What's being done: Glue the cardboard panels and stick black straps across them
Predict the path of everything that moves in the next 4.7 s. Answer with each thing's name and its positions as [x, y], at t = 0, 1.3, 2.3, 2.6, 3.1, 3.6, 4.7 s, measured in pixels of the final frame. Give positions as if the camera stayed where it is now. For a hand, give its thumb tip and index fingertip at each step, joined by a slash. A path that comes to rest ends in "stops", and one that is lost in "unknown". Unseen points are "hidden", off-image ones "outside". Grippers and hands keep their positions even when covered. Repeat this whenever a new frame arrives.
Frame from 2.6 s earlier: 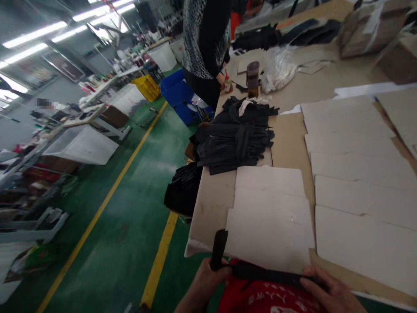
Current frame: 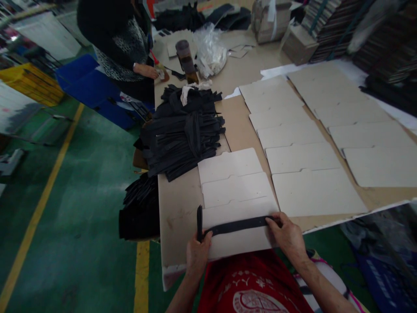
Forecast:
small bunch of black straps: hidden [210, 240] [206, 228] [205, 225] [216, 223] [216, 221] [213, 231]
right hand: [269, 218]/[271, 218] [267, 222]/[267, 219] [267, 222]/[267, 218] [267, 222]/[267, 218] [267, 221]/[265, 219] [262, 219]/[265, 219] [266, 227]/[270, 216]

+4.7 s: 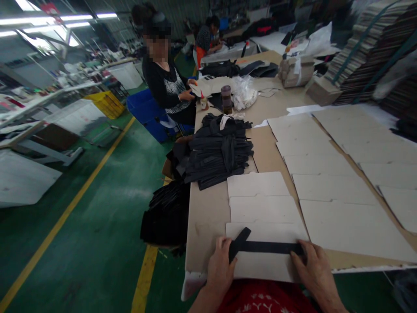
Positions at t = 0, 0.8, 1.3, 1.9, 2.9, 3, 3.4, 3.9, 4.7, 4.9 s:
black strap: [267, 248] [261, 256] stops
black strap: hidden hidden [237, 234] [251, 274] [266, 214] stops
small bunch of black straps: [238, 244] [227, 245] [228, 238] [229, 253] [228, 210] stops
left hand: [231, 260]/[231, 242] [222, 238]/[237, 246] [230, 238]/[234, 245] [224, 289]/[229, 272] [238, 218]/[235, 217] [239, 217]/[235, 216] [239, 218]/[235, 214] [238, 216]/[234, 214] [237, 217]/[234, 214] [237, 219]/[235, 216]
right hand: [294, 253]/[297, 242] [243, 221]/[240, 216] [239, 232]/[239, 231] [290, 270]/[285, 275] [295, 216]/[293, 213] stops

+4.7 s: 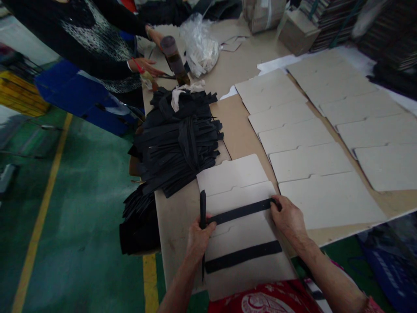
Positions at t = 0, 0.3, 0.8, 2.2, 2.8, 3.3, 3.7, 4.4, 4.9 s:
small bunch of black straps: [203, 218] [205, 219] [208, 220] [214, 210] [219, 209] [219, 208] [201, 243] [205, 230] [200, 226]
left hand: [214, 223]/[211, 218] [214, 225]/[212, 219] [215, 228]/[215, 224] [212, 222]/[212, 216] [220, 216]/[215, 217] [221, 217]/[214, 217] [204, 235]/[219, 235] [206, 226]/[221, 228] [205, 224]/[216, 228]
right hand: [274, 203]/[271, 198] [274, 203]/[273, 199] [272, 205]/[271, 203] [272, 205]/[269, 203] [264, 203]/[267, 204] [266, 204]/[269, 206] [220, 223]/[222, 212] [219, 214]/[224, 221] [227, 207]/[232, 213]

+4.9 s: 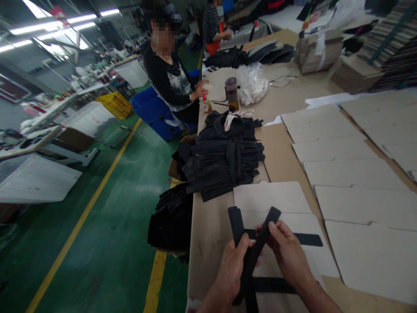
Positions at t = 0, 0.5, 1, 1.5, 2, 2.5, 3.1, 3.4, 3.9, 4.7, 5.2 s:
black strap: [256, 250] [267, 243] [272, 202] [268, 199] stops
small bunch of black straps: [238, 233] [224, 221] [228, 200] [230, 197] [230, 196] [232, 199] [235, 198] [235, 197] [236, 195] [243, 200] [243, 199]
left hand: [245, 232]/[252, 242] [240, 222]/[237, 228] [240, 204]/[238, 205] [240, 202]/[238, 203] [239, 200]/[237, 200] [240, 203]/[238, 203] [238, 205]/[236, 203] [237, 204]/[234, 203] [237, 204]/[233, 202] [246, 203]/[239, 202] [244, 201]/[240, 202]
right hand: [270, 222]/[272, 231] [273, 251]/[270, 250] [299, 201]/[298, 199] [297, 199]/[297, 196] [296, 199]/[296, 196] [296, 198]/[298, 196] [298, 200]/[296, 201] [298, 200]/[296, 201] [297, 200]/[295, 201] [290, 199]/[293, 201] [295, 198]/[296, 200]

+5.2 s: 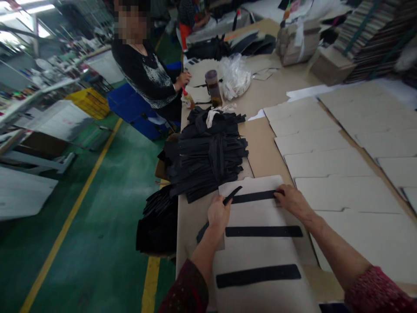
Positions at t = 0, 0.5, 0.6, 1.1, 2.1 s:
black strap: [259, 275] [258, 276] [258, 277] [265, 257] [263, 225]
small bunch of black straps: [228, 198] [220, 283] [221, 282] [213, 265] [208, 226]
beige cardboard panel: [259, 278] [258, 278] [258, 279] [265, 259] [264, 231]
beige cardboard panel: [263, 228] [263, 228] [263, 228] [263, 228] [255, 200]
left hand: [229, 200]/[225, 201] [214, 289]/[212, 284] [216, 293]/[213, 285] [222, 272]/[220, 272] [225, 243]/[221, 239]
right hand: [277, 193]/[278, 194] [301, 291]/[302, 277] [300, 292]/[303, 284] [303, 265]/[300, 262] [307, 235]/[307, 229]

